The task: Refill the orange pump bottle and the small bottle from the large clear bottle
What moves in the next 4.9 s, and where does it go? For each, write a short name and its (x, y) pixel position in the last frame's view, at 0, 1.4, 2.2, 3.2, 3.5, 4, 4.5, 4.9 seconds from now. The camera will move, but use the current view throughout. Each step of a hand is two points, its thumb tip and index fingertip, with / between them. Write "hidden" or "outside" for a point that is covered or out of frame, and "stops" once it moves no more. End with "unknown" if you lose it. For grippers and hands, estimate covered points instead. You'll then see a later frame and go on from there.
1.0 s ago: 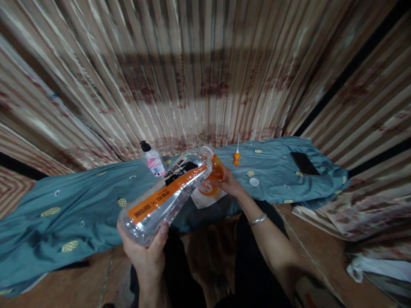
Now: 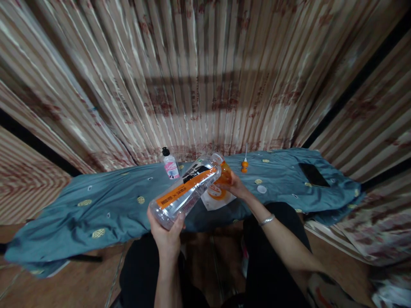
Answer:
left hand: (181, 210)/(157, 201) (183, 210)/(163, 203) (185, 208)/(168, 201) (183, 217)/(162, 209) stops

